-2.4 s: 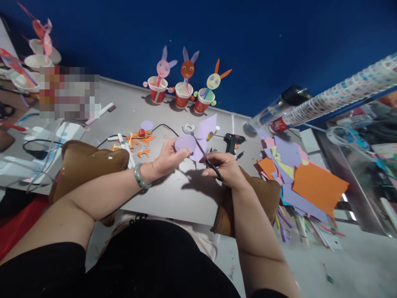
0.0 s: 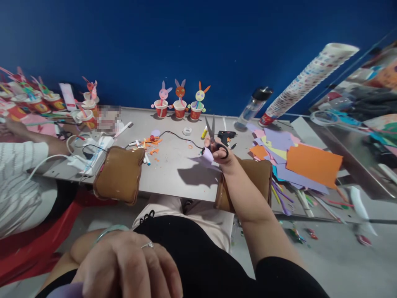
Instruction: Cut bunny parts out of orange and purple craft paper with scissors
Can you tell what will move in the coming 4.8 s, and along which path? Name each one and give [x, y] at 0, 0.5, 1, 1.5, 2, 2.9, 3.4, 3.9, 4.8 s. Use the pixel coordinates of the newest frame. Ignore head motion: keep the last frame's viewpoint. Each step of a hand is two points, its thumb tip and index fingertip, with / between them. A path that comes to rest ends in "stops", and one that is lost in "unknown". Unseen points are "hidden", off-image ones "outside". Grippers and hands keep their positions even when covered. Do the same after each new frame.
black-handled scissors: [213, 141] [213, 148] [196, 145] [192, 152] [193, 151] [209, 134] [214, 132] [217, 132] [213, 132]
purple paper sheet with cut-out hole: [207, 155] [209, 163] [185, 169] [185, 175] [184, 174] [184, 150] [154, 96] [145, 93] [171, 127]
purple paper circle: hidden [123, 253] [172, 137] [170, 147] [170, 153] stops
right hand: [209, 152]/[204, 145] [211, 160]/[203, 152] [192, 154]/[193, 148] [190, 159]/[190, 154] [190, 158]/[190, 152] [202, 136]/[204, 136] [207, 132]/[209, 134] [209, 131]/[213, 133] [202, 136]/[208, 134]

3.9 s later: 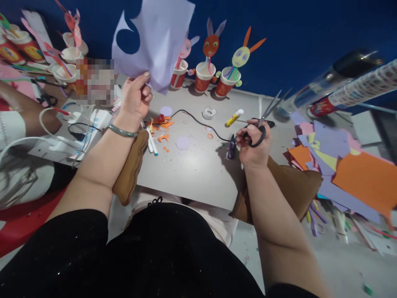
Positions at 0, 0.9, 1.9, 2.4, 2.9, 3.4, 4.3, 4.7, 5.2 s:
black-handled scissors: [260, 123] [253, 122] [258, 126] [267, 128] [262, 135] [217, 141] [235, 143] [280, 155] [269, 157]
purple paper sheet with cut-out hole: [154, 41] [192, 108] [216, 119] [233, 108] [220, 105] [197, 111] [194, 114] [195, 114] [196, 118]
left hand: [151, 70]/[142, 82] [181, 103]/[172, 104] [193, 112]/[196, 106] [211, 127]/[210, 123] [208, 116]/[204, 115] [200, 111]/[198, 112] [199, 114]/[196, 112] [197, 114]/[195, 112] [200, 116]/[197, 115]
right hand: [247, 121]/[249, 123] [235, 127]/[242, 124] [233, 130]/[245, 125] [241, 130]/[259, 124] [239, 138]/[258, 125] [204, 154]/[211, 144] [221, 155]/[229, 145] [260, 155]/[272, 155] [252, 159]/[266, 152]

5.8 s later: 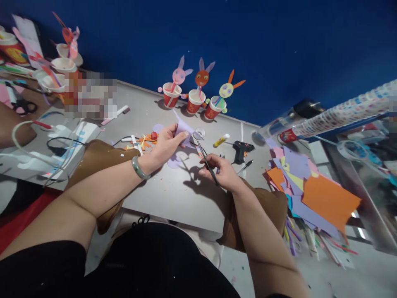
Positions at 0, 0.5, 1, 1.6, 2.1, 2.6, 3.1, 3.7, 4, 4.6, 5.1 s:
purple paper sheet with cut-out hole: [185, 132] [197, 141] [194, 141] [197, 142] [197, 143] [197, 143] [197, 143] [197, 144] stops
left hand: [191, 133]/[187, 134] [196, 145]/[193, 145] [197, 148]/[194, 148] [202, 151]/[197, 152] [202, 151]/[197, 152] [201, 152]/[198, 152] [202, 153]/[199, 153] [202, 153]/[197, 153] [202, 152]/[194, 153] [201, 151]/[190, 153] [201, 150]/[188, 152]

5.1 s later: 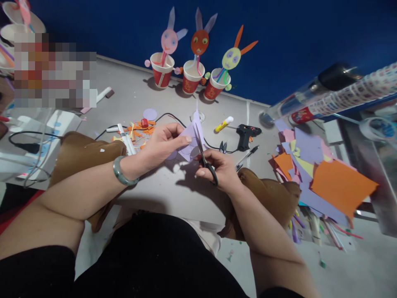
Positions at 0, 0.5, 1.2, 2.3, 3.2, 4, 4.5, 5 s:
purple paper sheet with cut-out hole: [193, 134] [196, 132] [189, 135] [183, 129] [199, 131] [195, 132] stops
left hand: [196, 138]/[182, 141] [196, 137]/[184, 141] [198, 140]/[189, 147] [186, 128]/[173, 136] [192, 137]/[182, 142] [196, 138]/[184, 142] [197, 137]/[184, 143] [198, 145]/[185, 146]
right hand: [192, 176]/[195, 162] [191, 175]/[196, 161] [191, 174]/[198, 161] [201, 182]/[200, 171] [202, 180]/[200, 171] stops

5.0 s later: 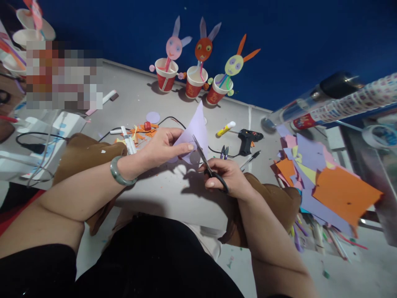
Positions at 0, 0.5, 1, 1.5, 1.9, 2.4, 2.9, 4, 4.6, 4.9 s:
purple paper sheet with cut-out hole: [195, 135] [197, 137] [199, 137] [198, 138] [198, 137] [199, 140] [201, 139] [195, 143] stops
left hand: [200, 149]/[188, 150] [201, 153]/[189, 154] [200, 153]/[188, 155] [198, 153]/[189, 155] [197, 152]/[189, 154] [198, 156]/[187, 158] [198, 157]/[187, 158] [196, 154]/[186, 155] [195, 153]/[188, 155] [193, 156]/[186, 159]

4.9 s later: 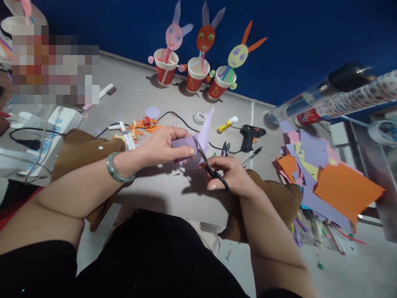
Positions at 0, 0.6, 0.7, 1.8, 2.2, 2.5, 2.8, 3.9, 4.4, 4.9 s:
purple paper sheet with cut-out hole: [199, 138] [200, 137] [198, 140] [201, 142] [206, 142] [207, 144] [207, 144] [204, 146] [203, 146] [200, 146]
left hand: [194, 152]/[187, 155] [194, 151]/[188, 153] [194, 153]/[189, 153] [191, 154]/[184, 154] [192, 149]/[186, 148] [193, 147]/[186, 147] [194, 145]/[189, 147] [195, 149]/[181, 154] stops

